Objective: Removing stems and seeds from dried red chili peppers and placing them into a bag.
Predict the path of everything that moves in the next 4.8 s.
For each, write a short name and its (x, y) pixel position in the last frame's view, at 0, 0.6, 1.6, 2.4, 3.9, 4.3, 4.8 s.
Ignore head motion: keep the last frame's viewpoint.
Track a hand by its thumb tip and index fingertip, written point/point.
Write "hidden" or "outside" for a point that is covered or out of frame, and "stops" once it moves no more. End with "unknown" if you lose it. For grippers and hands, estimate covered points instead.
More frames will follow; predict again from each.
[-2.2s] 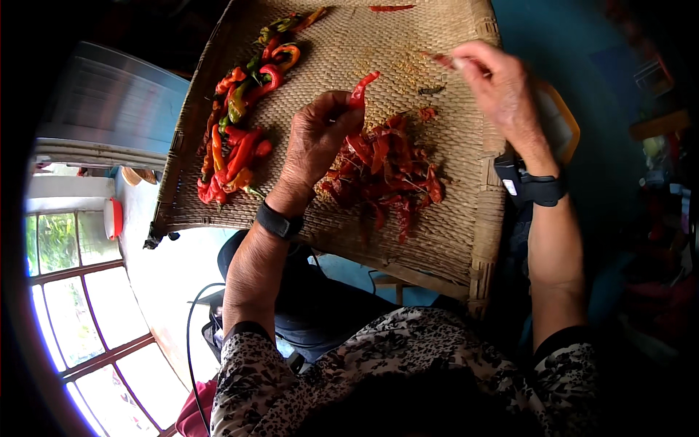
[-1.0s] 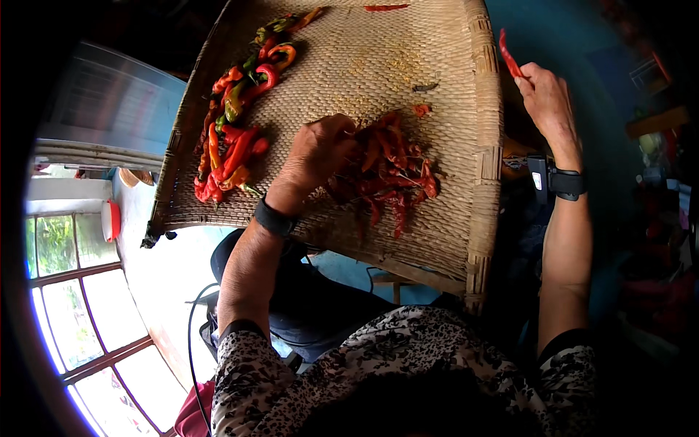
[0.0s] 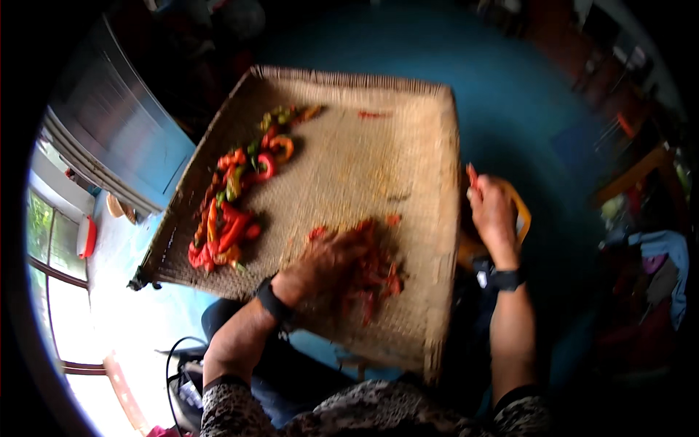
long dark red dried chili: hidden hidden hidden hidden (466, 183) (417, 189) (417, 189)
dried red chili: hidden hidden hidden hidden hidden (321, 232) (359, 218)
left hand: (351, 265)/(368, 249) (367, 240)/(369, 238) (359, 221)/(361, 215) (344, 227)/(341, 221) (321, 228)/(315, 225) (313, 233)/(315, 226) (354, 224)/(356, 220)
right hand: (471, 191)/(478, 187) (373, 256)/(380, 242) (379, 242)/(379, 219) (446, 193)/(446, 179) (486, 178)/(492, 169) (442, 197)/(441, 182) (378, 234)/(373, 211)

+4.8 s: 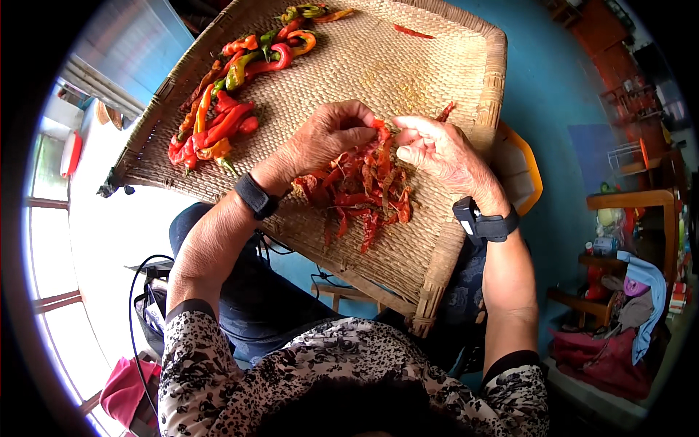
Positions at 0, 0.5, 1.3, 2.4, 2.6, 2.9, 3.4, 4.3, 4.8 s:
long dark red dried chili: (446, 113) (446, 113) (446, 113) (446, 113) (446, 113) (426, 119) (430, 131) (540, 131) hidden
dried red chili: (380, 129) (416, 137) (433, 145) hidden hidden hidden hidden hidden hidden
left hand: (373, 134)/(376, 131) (372, 127)/(372, 124) (410, 159)/(412, 145) (414, 126)/(418, 110) (409, 132)/(419, 123) (415, 135)/(415, 125) (432, 153)/(429, 148) (397, 174)/(399, 154) (381, 168)/(384, 159)
right hand: (399, 151)/(396, 125) (430, 126)/(430, 121) (416, 151)/(420, 147) (483, 146)/(490, 142) (478, 150)/(485, 141) (470, 138)/(478, 120) (433, 152)/(437, 146) (534, 141)/(538, 146) (463, 146)/(464, 145)

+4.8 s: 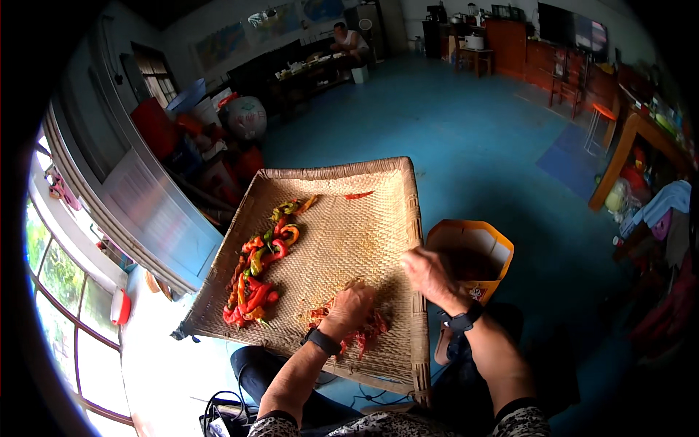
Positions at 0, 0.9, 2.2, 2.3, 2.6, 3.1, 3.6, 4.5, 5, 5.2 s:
dried red chili: hidden hidden hidden hidden hidden hidden hidden (389, 316) (400, 304) (410, 323)
left hand: (369, 303)/(370, 296) (371, 284)/(371, 287) (344, 305)/(344, 297) (344, 304)/(344, 296) (345, 309)/(346, 301) (353, 307)/(354, 301) (334, 293)/(335, 283) (312, 303)/(316, 299) stops
right hand: (405, 264)/(405, 263) (376, 296)/(376, 284) (372, 200)/(372, 197) (374, 199)/(373, 194) (376, 197)/(379, 197) (382, 196)/(384, 194) (452, 240)/(453, 239) (393, 304)/(400, 294) (377, 316)/(377, 299) (387, 332)/(385, 317)

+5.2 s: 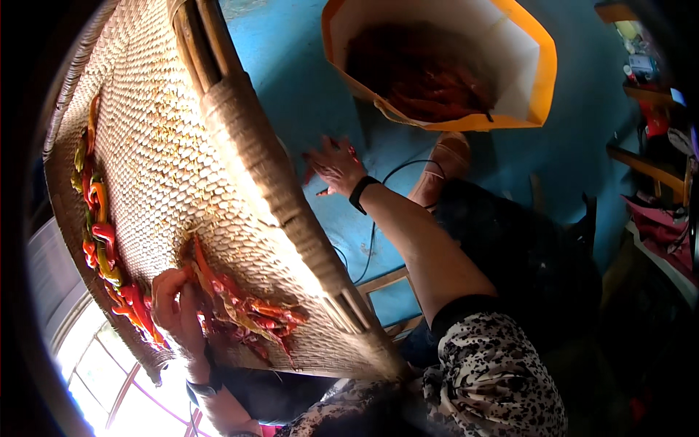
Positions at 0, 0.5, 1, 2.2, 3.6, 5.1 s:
dried red chili: (352, 152) (335, 158) hidden (386, 75) hidden hidden
dried red chili: (324, 192) (324, 192) (349, 216) (423, 427) hidden hidden
left hand: (184, 283)/(183, 275) (186, 274)/(188, 264) (188, 263)/(187, 254) (182, 297)/(177, 285) (183, 279)/(180, 266) (192, 266)/(188, 251)
right hand: (323, 177)/(312, 155) (336, 157)/(333, 158) (349, 187)/(350, 187) (406, 107)/(406, 96) outside (170, 262)/(175, 240)

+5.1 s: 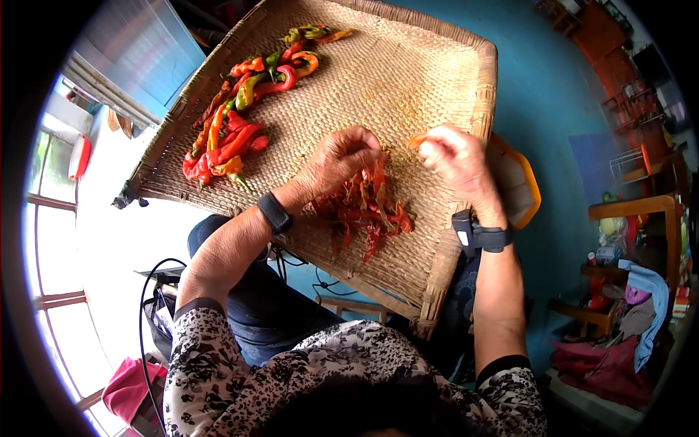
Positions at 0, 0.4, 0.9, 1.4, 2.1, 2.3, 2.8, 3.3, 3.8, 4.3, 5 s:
dried orange-red chili: hidden hidden hidden hidden (389, 165) (395, 162) (460, 157) hidden hidden hidden hidden
pale red dried chili: hidden hidden hidden hidden hidden hidden hidden hidden (407, 165) (401, 187) hidden
left hand: (376, 159)/(380, 152) (368, 169)/(374, 162) (377, 182)/(389, 169) (387, 184)/(402, 176) (382, 168)/(380, 167) (387, 161)/(388, 167) (384, 162)/(387, 164) (390, 215)/(400, 205) (398, 179)/(397, 186) (397, 191)/(396, 203) (376, 190)/(386, 179)
right hand: (427, 146)/(426, 144) (504, 144)/(509, 133) (425, 171)/(420, 150) (407, 171)/(405, 162) (461, 162)/(463, 143) (406, 184)/(413, 170) (466, 148)/(466, 146) (500, 155)/(506, 141) (402, 178)/(402, 153) (394, 193)/(386, 182) (534, 160)/(543, 150)

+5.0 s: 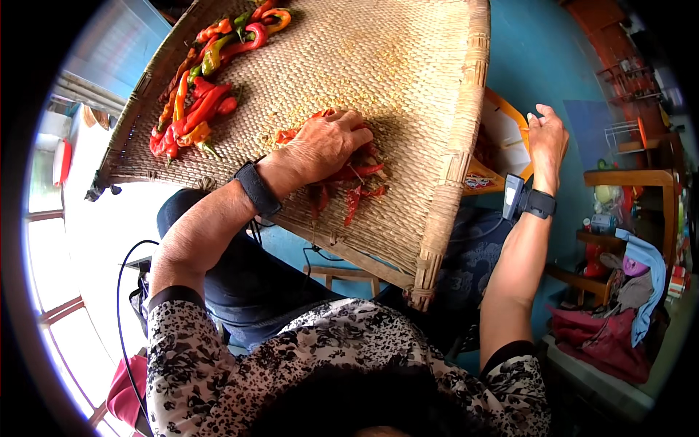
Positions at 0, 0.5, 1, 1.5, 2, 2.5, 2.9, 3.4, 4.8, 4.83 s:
long dried orange chili: hidden (393, 117) (406, 118) (534, 123) hidden hidden hidden hidden hidden hidden
small red chili piece: hidden hidden hidden (369, 128) (371, 128) (453, 89) hidden hidden hidden hidden
left hand: (358, 146)/(368, 134) (372, 133)/(374, 129) (377, 141)/(380, 136) (366, 126)/(372, 125) (369, 132)/(374, 123) (360, 137)/(367, 130) (351, 134)/(357, 129) (351, 116)/(362, 101) (369, 128)/(369, 125) (369, 129)/(369, 126)
right hand: (533, 115)/(542, 105) (403, 126)/(398, 97) (417, 99)/(424, 103) (549, 109)/(545, 113) (509, 102)/(517, 88) (449, 95)/(451, 89) (485, 100)/(490, 87) (411, 106)/(413, 98) (374, 122)/(383, 113) (375, 121)/(383, 113)

